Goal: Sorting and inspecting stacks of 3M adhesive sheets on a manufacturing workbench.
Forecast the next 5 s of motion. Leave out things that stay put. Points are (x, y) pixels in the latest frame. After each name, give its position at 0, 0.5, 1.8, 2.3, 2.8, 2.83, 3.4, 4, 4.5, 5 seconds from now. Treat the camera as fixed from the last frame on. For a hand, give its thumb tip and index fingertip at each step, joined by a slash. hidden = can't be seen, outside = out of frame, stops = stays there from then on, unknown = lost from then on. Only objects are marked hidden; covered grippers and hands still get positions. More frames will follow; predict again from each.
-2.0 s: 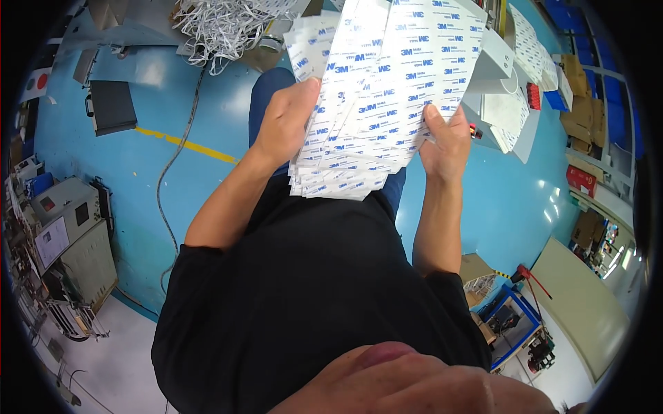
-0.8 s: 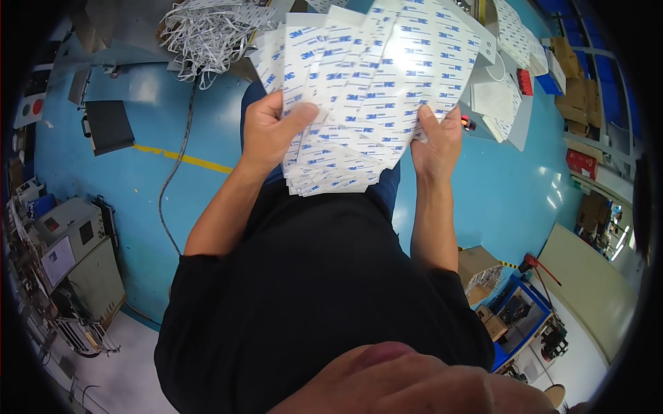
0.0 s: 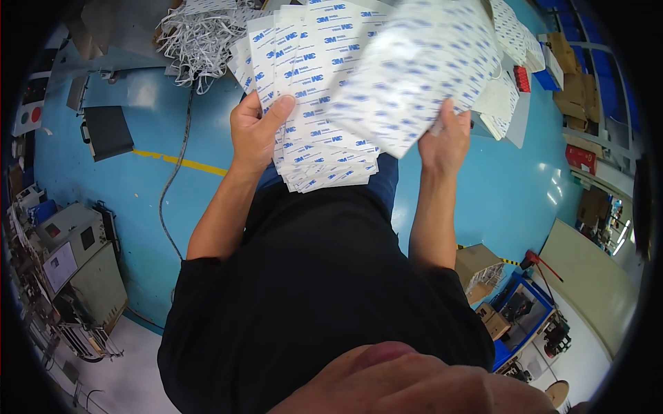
thick stack of 3M adhesive sheets: (337, 88) (332, 103) (341, 103) (342, 106) (327, 100) (327, 99) (345, 108) (382, 116) (401, 113) (424, 103)
thin batch of 3M adhesive sheets: (509, 30) (509, 30) (509, 30) (509, 30) (509, 30) (509, 30) (509, 30) (509, 30) (527, 43) (570, 79)
left hand: (290, 98)/(292, 86) (288, 84)/(291, 76) (295, 83)/(307, 85) (312, 88)/(309, 95) (283, 91)/(288, 94) (282, 92)/(287, 94) (308, 99)/(303, 82) (372, 108)/(371, 93) (391, 109)/(388, 96) (424, 95)/(389, 40)
right hand: (447, 101)/(454, 79) (465, 96)/(455, 74) (393, 92)/(396, 71) (402, 89)/(400, 73) (460, 109)/(460, 88) (463, 113)/(463, 90) (377, 128)/(388, 92) (457, 128)/(452, 117) (510, 50)/(501, 51) (541, 85)/(546, 76)

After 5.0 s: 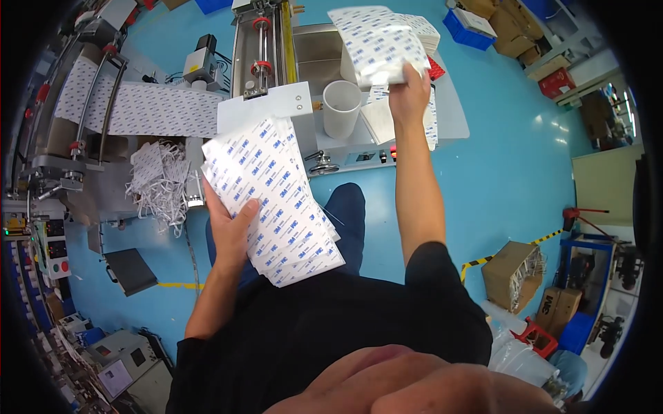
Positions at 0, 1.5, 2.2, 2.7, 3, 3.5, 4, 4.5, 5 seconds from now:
thick stack of 3M adhesive sheets: (271, 199) (271, 246) (265, 250) (258, 241) (271, 232) (276, 235) (275, 233) (251, 237) (214, 254)
left hand: (256, 199)/(223, 170) (236, 221)/(239, 208) (231, 228)/(235, 217) (235, 233)/(239, 221) (248, 235)/(253, 226) (241, 237)/(247, 233) (236, 236)/(239, 230) (236, 240)/(239, 233) (194, 230)/(223, 204)
right hand: (405, 67)/(409, 51) (303, 215)/(309, 196) (343, 195)/(337, 180) (352, 211)/(345, 187) (308, 227)/(308, 207) (316, 237)/(319, 209) (323, 234)/(327, 207) (371, 227)/(368, 207) (352, 217)/(358, 192)

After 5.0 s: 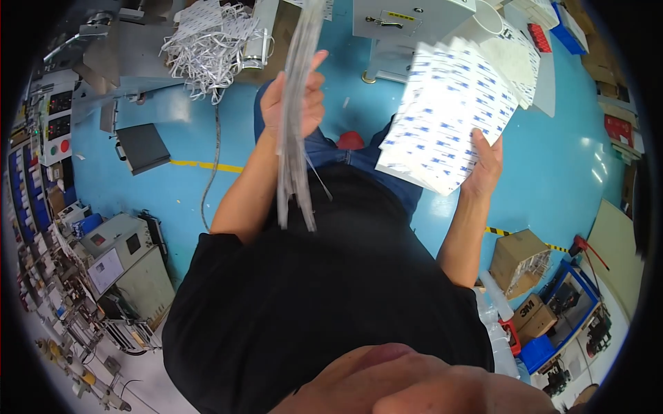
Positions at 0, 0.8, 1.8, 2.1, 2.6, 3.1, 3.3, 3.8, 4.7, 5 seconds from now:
thick stack of 3M adhesive sheets: (296, 114) (284, 109) outside outside outside outside outside outside outside outside
left hand: (281, 75)/(331, 55) (322, 59)/(366, 72) outside outside outside outside outside outside outside outside
right hand: (478, 131)/(483, 110) (454, 128)/(470, 103) (447, 41)/(467, 23) outside outside outside outside outside outside outside

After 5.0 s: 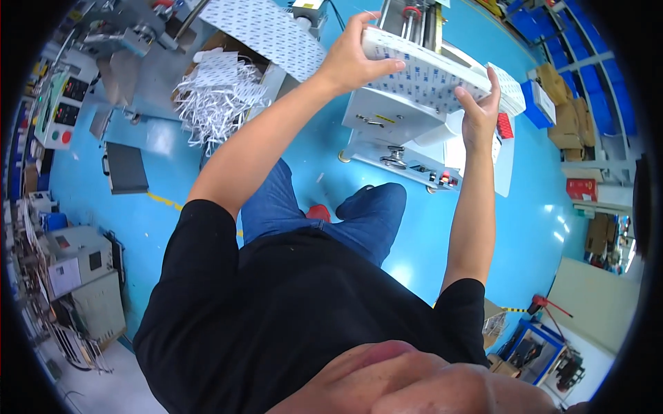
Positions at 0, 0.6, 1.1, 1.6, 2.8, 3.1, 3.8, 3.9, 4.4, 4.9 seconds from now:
thick stack of 3M adhesive sheets: (425, 70) (416, 76) (402, 98) (386, 129) (284, 122) (278, 143) (299, 158) (299, 160) (294, 164) (286, 162)
left hand: (406, 69)/(380, 19) (393, 73)/(384, 51) (365, 82)/(367, 67) (333, 113)/(351, 109) (243, 137)/(273, 113) (238, 143)/(273, 119) (275, 143)/(298, 131) (278, 147)/(300, 134) (288, 150)/(305, 141) (268, 147)/(301, 136)
right hand: (453, 90)/(480, 68) (442, 93)/(460, 74) (446, 103)/(451, 85) (452, 124)/(427, 110) (321, 127)/(334, 75) (284, 158)/(283, 125) (318, 162)/(306, 146) (320, 165)/(307, 147) (322, 173)/(306, 161) (334, 166)/(314, 163)

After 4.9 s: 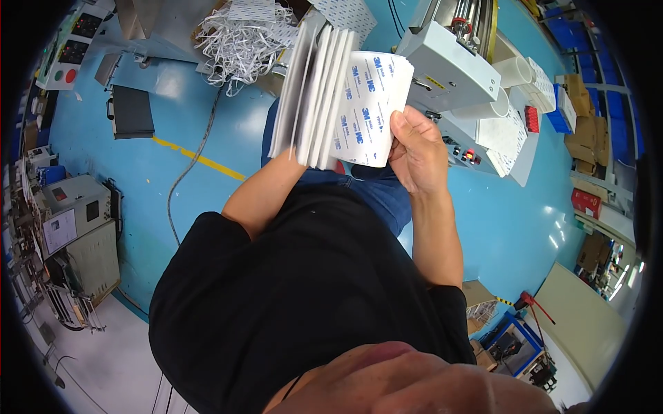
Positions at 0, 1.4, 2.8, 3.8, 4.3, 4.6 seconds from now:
thick stack of 3M adhesive sheets: (340, 101) (336, 108) (340, 113) (397, 132) (398, 145) (418, 160)
left hand: (317, 84)/(357, 78) (329, 93)/(352, 90) (330, 95)/(338, 109) (391, 135)/(377, 110) (376, 114)/(393, 118) (385, 120)/(401, 128)
right hand: (400, 114)/(376, 107) (408, 129)/(388, 128) (420, 135)/(403, 131) (442, 138)/(425, 128) (448, 145)/(419, 128) (410, 147)/(395, 133)

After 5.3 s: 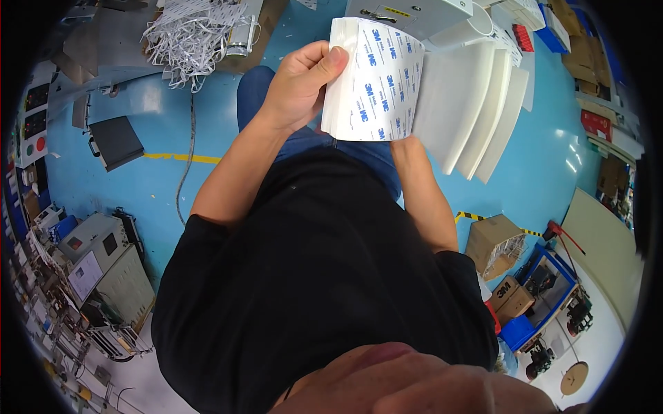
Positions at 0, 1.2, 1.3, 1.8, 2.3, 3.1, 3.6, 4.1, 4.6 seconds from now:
thick stack of 3M adhesive sheets: (414, 93) (421, 94) (422, 95) (422, 93) (460, 96) (433, 133) (527, 112) (522, 96) (543, 95)
loose 3M sheet with plain white back: (491, 58) (491, 58) (491, 58) (491, 58) (491, 58) (491, 58) (491, 58) (493, 55) (514, 74)
left hand: (336, 52)/(355, 61) (333, 51)/(343, 64) (334, 51)/(342, 63) (333, 52)/(342, 66) (329, 52)/(331, 65) (421, 109)/(421, 95) (472, 82)/(480, 64) (465, 67)/(473, 64) (501, 46)/(498, 44)
right hand: (399, 73)/(383, 64) (408, 76)/(385, 68) (398, 76)/(374, 73) (407, 78)/(389, 66) (418, 84)/(407, 81) (453, 153)/(444, 129) (527, 127)/(527, 120) (525, 104)/(524, 105) (537, 112)/(533, 105)

